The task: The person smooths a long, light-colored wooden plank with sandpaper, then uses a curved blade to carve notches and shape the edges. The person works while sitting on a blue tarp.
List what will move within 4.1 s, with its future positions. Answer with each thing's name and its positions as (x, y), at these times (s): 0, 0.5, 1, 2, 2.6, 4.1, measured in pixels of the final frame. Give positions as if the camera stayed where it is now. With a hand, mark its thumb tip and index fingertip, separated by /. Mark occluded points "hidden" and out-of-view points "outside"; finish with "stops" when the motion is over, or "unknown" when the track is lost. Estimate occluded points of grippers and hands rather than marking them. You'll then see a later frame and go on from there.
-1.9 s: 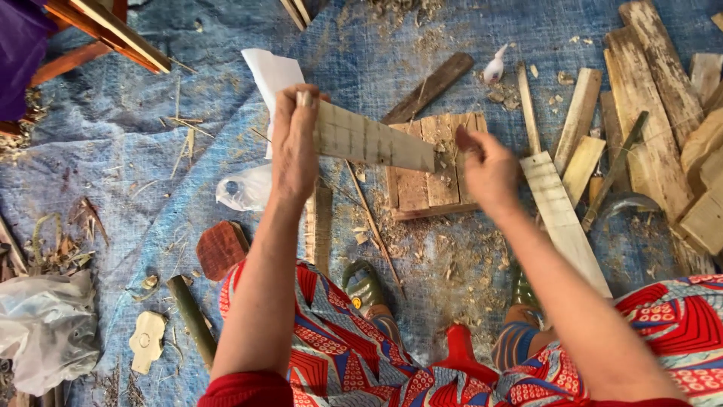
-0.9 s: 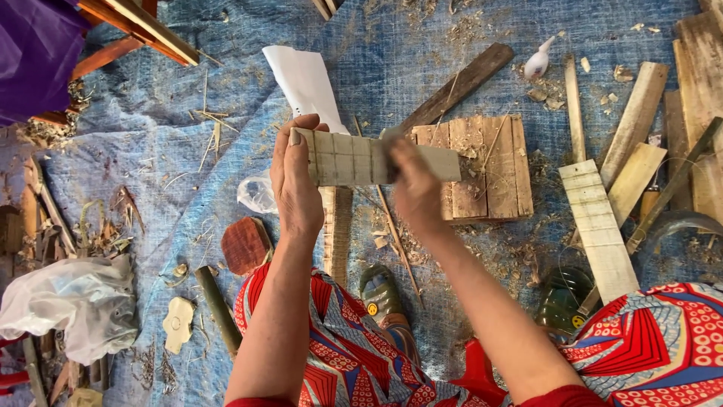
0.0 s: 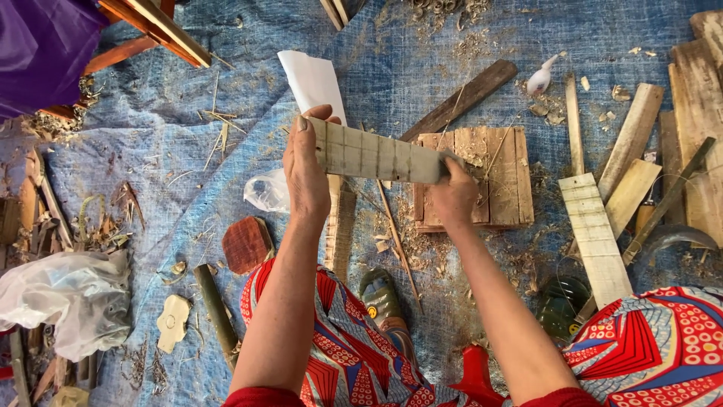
small piece of sandpaper: (448, 162) (417, 159) (428, 164) (384, 139) (360, 137) (374, 154)
left hand: (298, 123)/(321, 106) (298, 125)/(324, 104) (306, 124)/(340, 100) (324, 116)/(353, 90) (322, 115)/(347, 78) (309, 105)/(331, 78)
right hand: (439, 177)/(438, 156) (421, 179)/(416, 156) (422, 173)/(418, 157) (394, 168)/(386, 136) (369, 176)/(360, 150) (380, 194)/(372, 165)

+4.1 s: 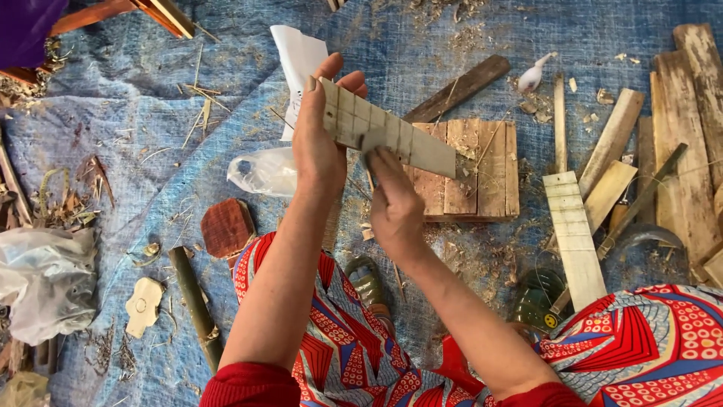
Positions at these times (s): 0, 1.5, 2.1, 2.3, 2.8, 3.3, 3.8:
small piece of sandpaper: (374, 144) (449, 174) (424, 150) (351, 118) (446, 157) (413, 134) (376, 119)
left hand: (314, 85)/(337, 59) (299, 92)/(322, 69) (304, 97)/(323, 71) (312, 99)/(332, 69) (311, 100)/(332, 71) (318, 98)/(339, 68) (326, 92)/(353, 61)
right hand: (377, 184)/(372, 154) (441, 198)/(435, 169) (425, 164)/(414, 141) (359, 155)/(344, 123) (442, 171)/(441, 150) (413, 151)/(408, 134) (375, 143)/(372, 113)

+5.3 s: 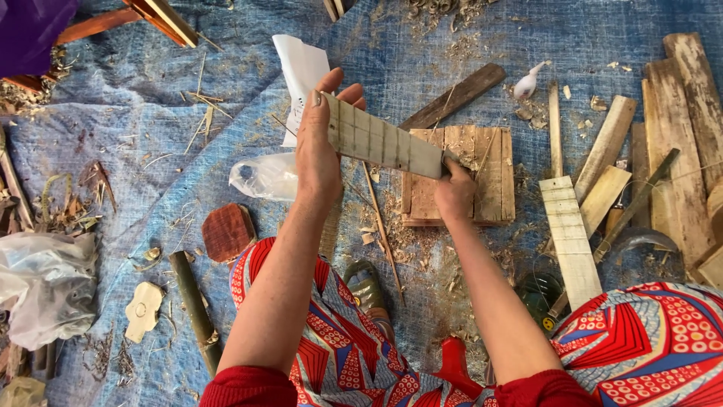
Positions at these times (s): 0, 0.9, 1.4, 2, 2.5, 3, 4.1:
light tapered wooden plank with fret lines: (386, 145) (393, 145) (413, 148) (399, 147) (403, 146) (381, 152) (415, 163)
small piece of sandpaper: (448, 163) (445, 167) (494, 138) (465, 160) (430, 138) (441, 180) (381, 147)
left hand: (317, 100)/(336, 73) (322, 96)/(343, 67) (351, 91)/(353, 102) (322, 94)/(326, 98) (341, 93)/(343, 100) (319, 90)/(340, 75) (351, 99)/(375, 82)
right hand: (446, 176)/(441, 157) (435, 194)/(433, 168) (490, 167)/(505, 138) (459, 190)/(464, 162) (429, 182)/(428, 151) (442, 202)/(443, 172) (385, 181)/(377, 152)

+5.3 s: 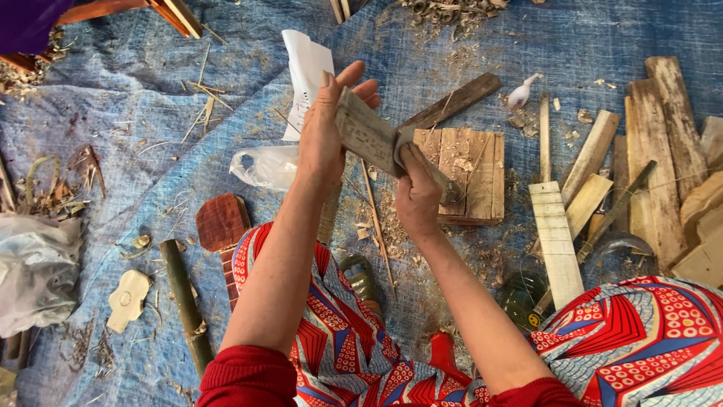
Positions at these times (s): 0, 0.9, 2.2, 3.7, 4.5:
light tapered wooden plank with fret lines: (390, 147) (387, 150) (375, 153) (406, 132) (394, 126)
small piece of sandpaper: (403, 147) (440, 182) (433, 182) (432, 99) (428, 135)
left hand: (326, 79)/(361, 65) (333, 81)/(353, 54) (294, 85)/(333, 100) (383, 104)/(381, 101) (365, 98)/(364, 65)
right hand: (409, 171)/(403, 147) (438, 194)/(433, 181) (428, 194)/(432, 170) (428, 157)/(431, 126) (428, 160)/(429, 137)

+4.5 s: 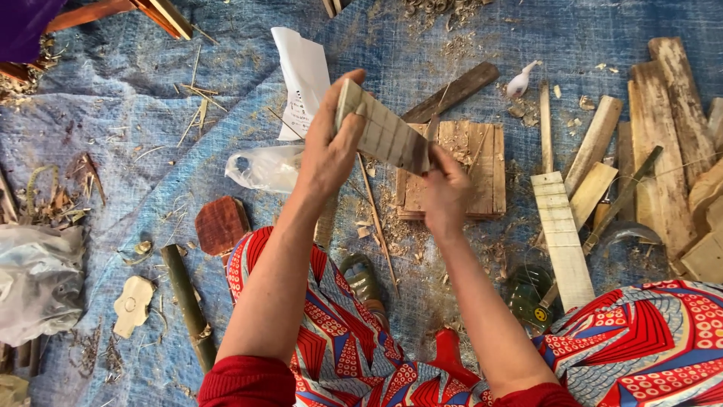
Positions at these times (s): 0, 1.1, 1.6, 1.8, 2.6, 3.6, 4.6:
small piece of sandpaper: (427, 141) (420, 123) (405, 138) (426, 139) (423, 141) (438, 166) (445, 176)
left hand: (358, 110)/(355, 73) (373, 115)/(377, 79) (362, 106)/(366, 73) (362, 113)/(369, 80) (370, 118)/(375, 77) (360, 115)/(360, 76) (355, 106)/(362, 76)
right hand: (428, 168)/(428, 143) (420, 155)/(413, 133) (404, 175)/(391, 151) (418, 166)/(412, 142) (423, 164)/(417, 141) (435, 186)/(435, 172) (434, 206)/(426, 206)

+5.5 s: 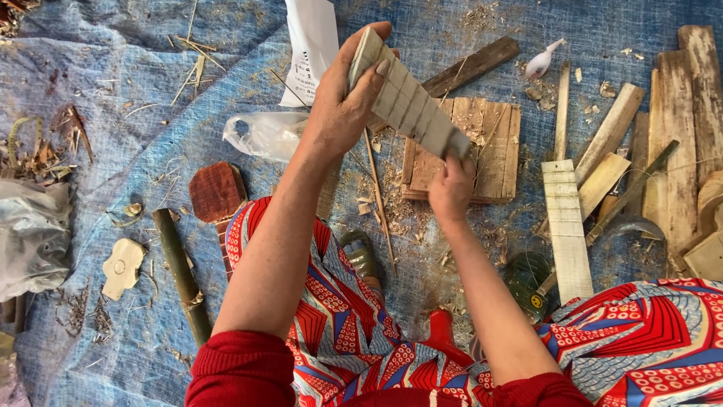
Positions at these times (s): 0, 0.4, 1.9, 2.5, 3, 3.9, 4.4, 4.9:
light tapered wooden plank with fret lines: (413, 111) (415, 107) (412, 103) (398, 107) (393, 105) (408, 98) (402, 94) (424, 109)
small piece of sandpaper: (458, 146) (450, 130) (429, 126) (446, 139) (454, 136) (457, 139) (447, 100) (410, 87)
left hand: (382, 63)/(388, 29) (386, 66)/(391, 30) (385, 65)/(388, 28) (348, 51)/(351, 34) (347, 49)/(344, 40) (351, 37)/(391, 12) (360, 41)/(396, 8) (379, 42)/(424, 10)
right hand: (441, 167)/(439, 145) (437, 158)/(442, 128) (419, 155)/(426, 127) (436, 161)/(440, 134) (434, 157)/(450, 128) (439, 150)/(437, 131) (429, 133)/(437, 94) (390, 126)/(398, 83)

